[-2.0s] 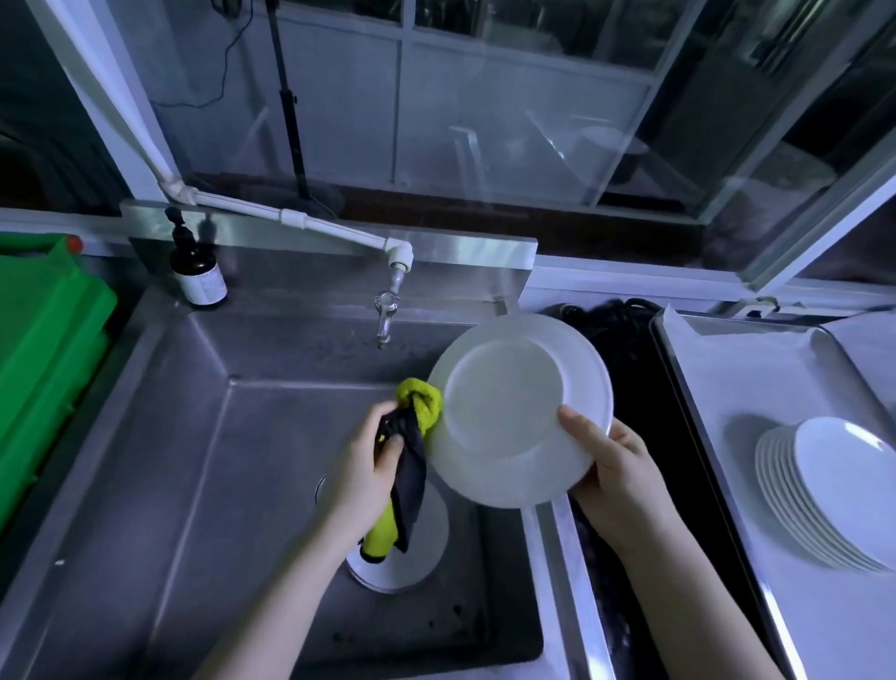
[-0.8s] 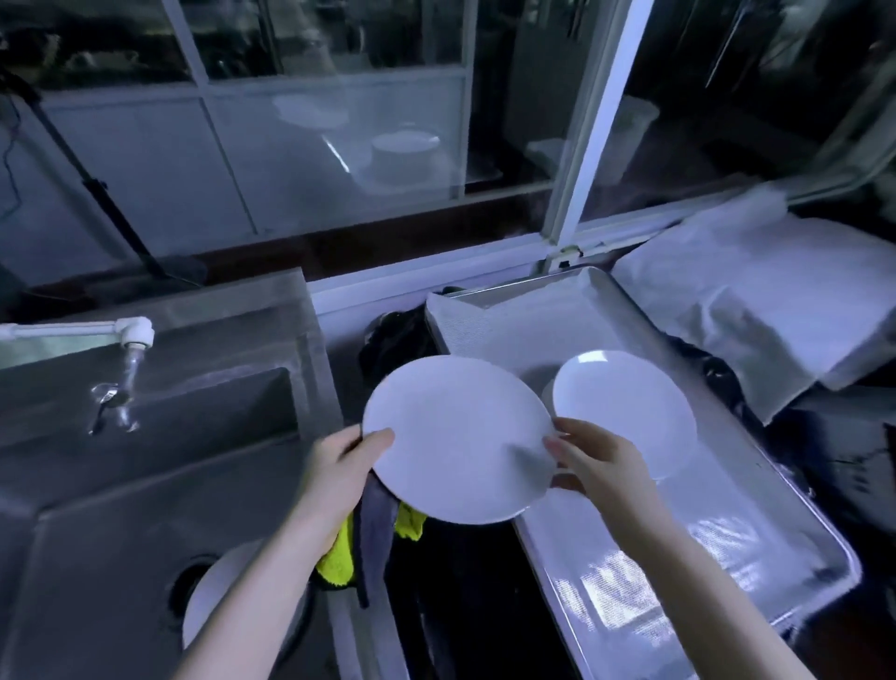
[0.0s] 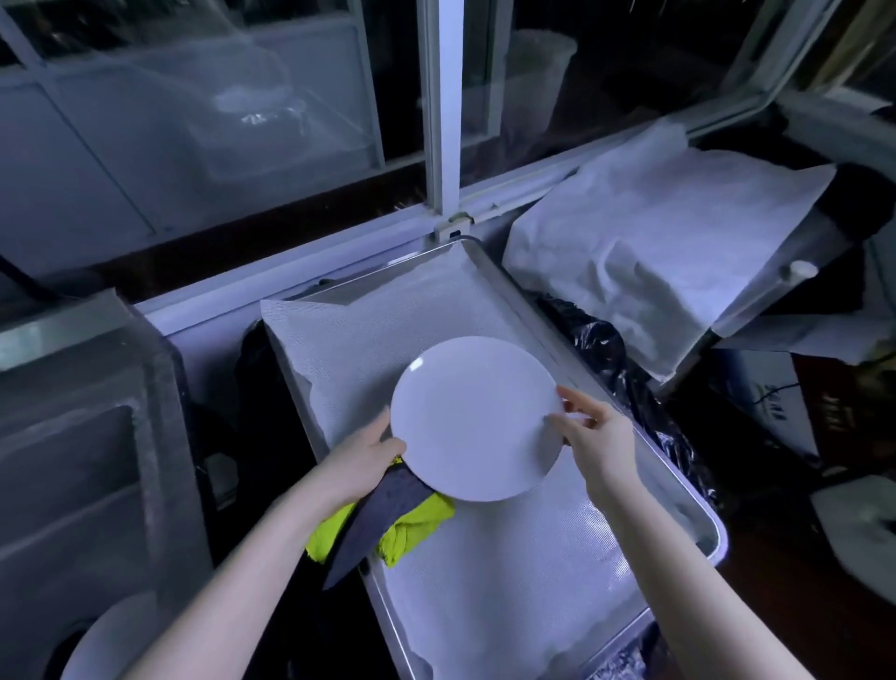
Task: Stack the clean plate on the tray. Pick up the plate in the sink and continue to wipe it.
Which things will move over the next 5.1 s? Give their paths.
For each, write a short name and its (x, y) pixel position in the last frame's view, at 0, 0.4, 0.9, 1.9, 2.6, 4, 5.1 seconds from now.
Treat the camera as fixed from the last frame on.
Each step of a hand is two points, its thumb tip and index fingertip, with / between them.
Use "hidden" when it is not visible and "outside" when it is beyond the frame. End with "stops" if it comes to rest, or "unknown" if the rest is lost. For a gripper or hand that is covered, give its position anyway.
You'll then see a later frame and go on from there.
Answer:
white round plate: (123, 648) (123, 648) (123, 648) (123, 648) (109, 669) outside outside
yellow and gray cloth: (381, 519) (390, 510) (366, 533) outside outside outside outside
left hand: (402, 448)/(420, 403) (411, 439)/(410, 394) (396, 449)/(382, 408) outside outside outside outside
right hand: (551, 422)/(549, 386) (547, 412)/(549, 379) (547, 407)/(557, 376) (69, 654)/(83, 619) (181, 634)/(192, 624) outside outside

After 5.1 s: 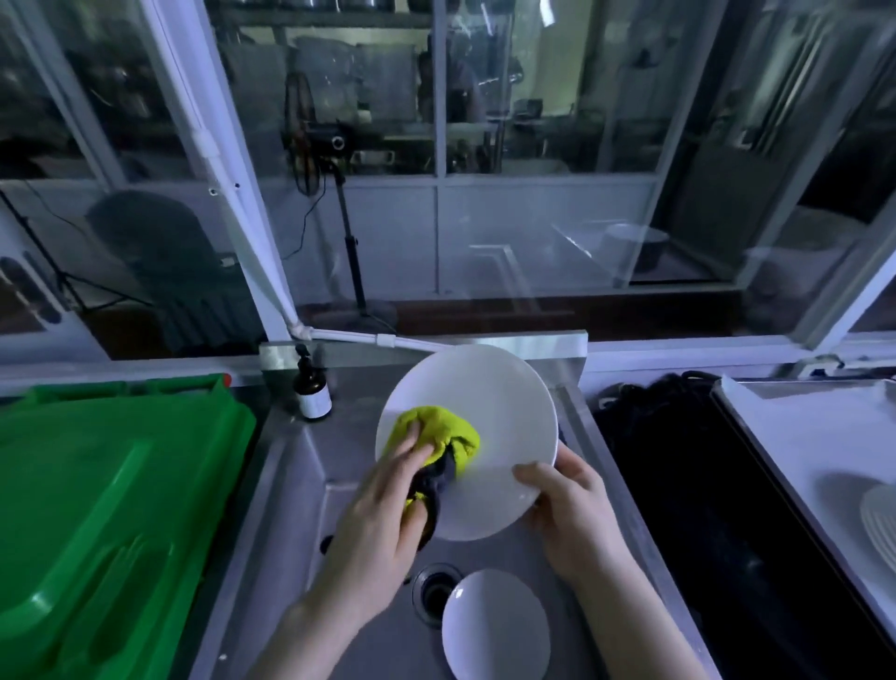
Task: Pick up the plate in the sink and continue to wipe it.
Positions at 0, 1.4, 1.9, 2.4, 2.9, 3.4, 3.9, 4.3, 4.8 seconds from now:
white round plate: (469, 440) (485, 417) (478, 497) (509, 524) (530, 487) (520, 472) (497, 419) (525, 475) (516, 489)
yellow and gray cloth: (431, 456) (498, 422) (468, 463) (490, 520) (507, 509) (481, 503) (492, 497) (452, 488) (480, 511)
left hand: (417, 498)/(436, 447) (474, 443)/(510, 379) (483, 320)/(475, 288) (499, 445)/(502, 416) (473, 433)/(464, 424) (474, 441)/(460, 416) (438, 444)/(442, 455) (483, 428)/(461, 431) (453, 427)/(446, 425)
right hand: (513, 478)/(506, 463) (532, 454)/(521, 440) (537, 499)/(514, 485) (567, 498)/(541, 487) (578, 450)/(562, 438) (563, 427)/(546, 420) (551, 433)/(544, 416) (534, 391)/(529, 392) (547, 404)/(580, 440)

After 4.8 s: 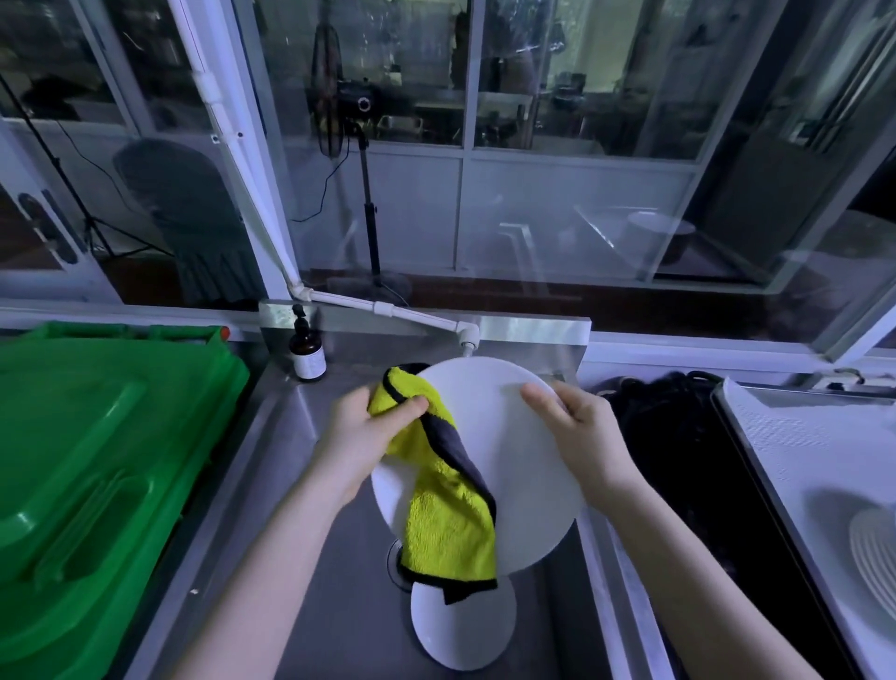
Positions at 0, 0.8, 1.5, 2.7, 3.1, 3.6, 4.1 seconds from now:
white round plate: (479, 467) (478, 465) (488, 493) (474, 418) (484, 454) (465, 435) (472, 465)
yellow and gray cloth: (441, 484) (415, 467) (450, 503) (449, 484) (411, 453) (437, 490) (412, 469)
left hand: (425, 398)/(418, 396) (450, 407)/(437, 407) (472, 431)/(461, 417) (400, 416)/(404, 430) (452, 379)/(440, 376) (393, 419)/(395, 434) (440, 398)/(432, 392)
right hand: (522, 385)/(553, 426) (492, 380)/(494, 379) (489, 400)/(516, 428) (541, 399)/(533, 432) (489, 384)/(497, 383) (529, 406)/(516, 432) (473, 384)/(505, 403)

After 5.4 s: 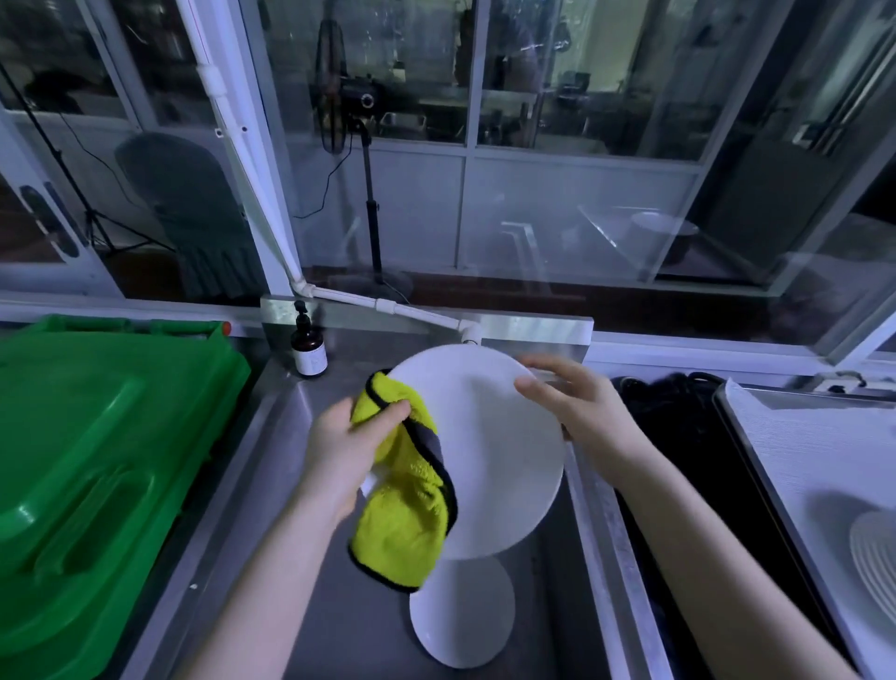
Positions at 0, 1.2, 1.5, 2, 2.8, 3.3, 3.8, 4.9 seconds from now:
white round plate: (465, 450) (455, 406) (482, 424) (470, 430) (476, 431) (479, 412) (498, 378) (469, 410)
yellow and gray cloth: (403, 481) (401, 452) (363, 387) (434, 363) (411, 432) (412, 415) (458, 419) (448, 416)
left hand: (410, 401)/(400, 406) (367, 380)/(380, 389) (298, 359)/(329, 345) (477, 397)/(474, 344) (434, 390)/(431, 353) (439, 406)/(436, 343) (496, 477)/(492, 406) (475, 405)/(481, 347)
right hand: (514, 379)/(510, 375) (488, 453)/(455, 439) (497, 448)/(500, 456) (488, 423)/(481, 434) (498, 431)/(486, 434) (518, 421)/(501, 418) (530, 377)/(514, 368) (506, 405)/(486, 397)

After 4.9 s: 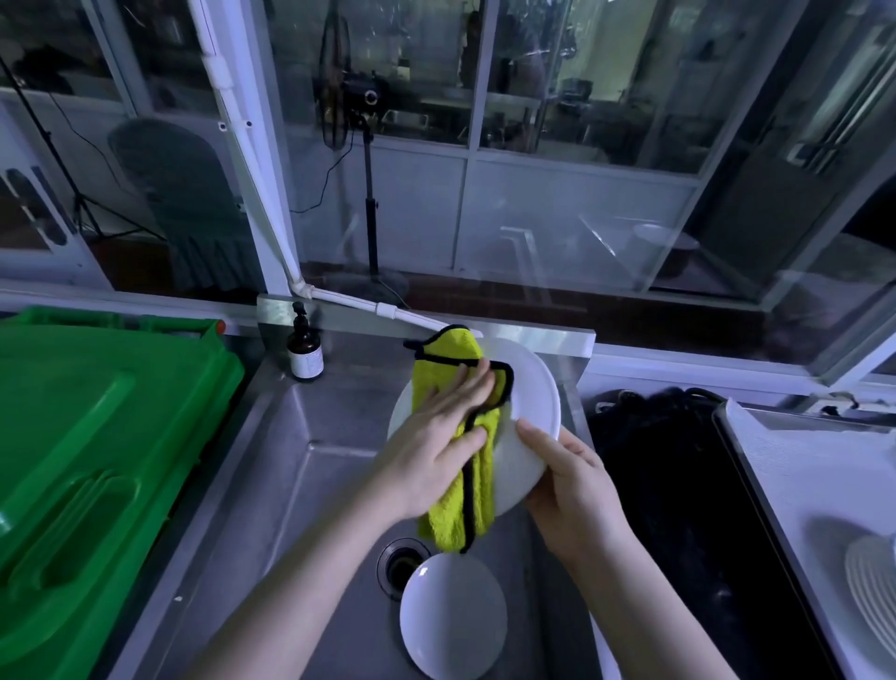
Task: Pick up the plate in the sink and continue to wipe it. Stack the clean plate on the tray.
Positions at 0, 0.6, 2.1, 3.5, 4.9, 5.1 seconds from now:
white round plate: (479, 430) (497, 426) (471, 482) outside outside outside
yellow and gray cloth: (456, 435) (446, 485) (365, 532) outside (876, 654) (863, 650)
left hand: (484, 424)/(493, 364) (458, 421)/(465, 370) (401, 438)/(409, 469) outside outside/(894, 561) (885, 582)/(871, 564)
right hand: (519, 427)/(496, 417) (539, 426)/(520, 417) (501, 545)/(460, 502) outside outside outside

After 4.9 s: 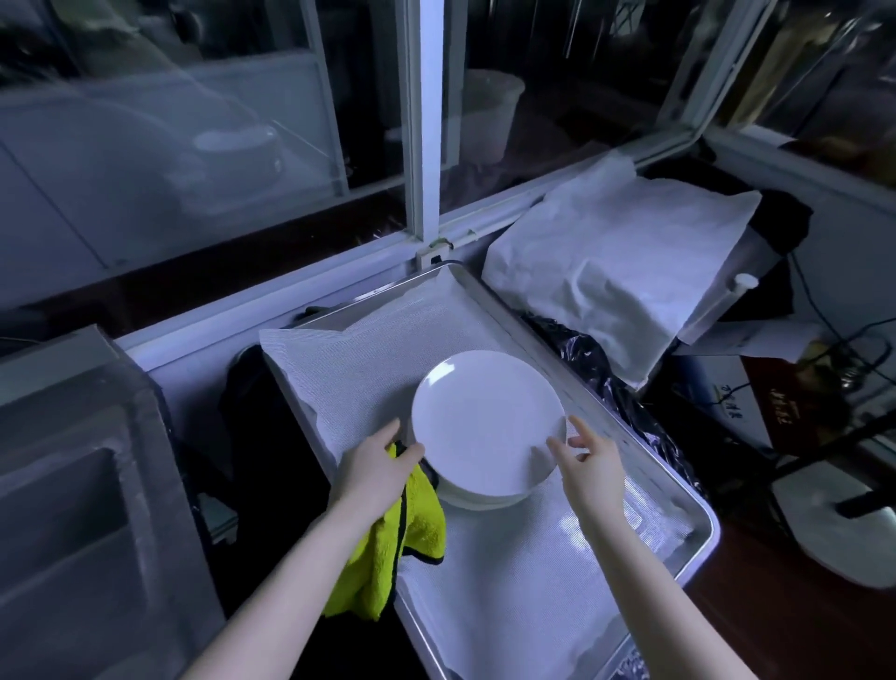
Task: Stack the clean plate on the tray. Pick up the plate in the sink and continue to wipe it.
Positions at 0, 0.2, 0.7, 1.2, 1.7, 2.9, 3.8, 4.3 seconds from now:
yellow and gray cloth: (389, 536) (339, 570) outside outside outside outside outside outside
left hand: (419, 442)/(405, 422) (348, 481)/(348, 464) outside outside outside outside outside outside
right hand: (553, 436)/(565, 412) (519, 445)/(516, 420) (113, 675)/outside outside outside outside outside outside

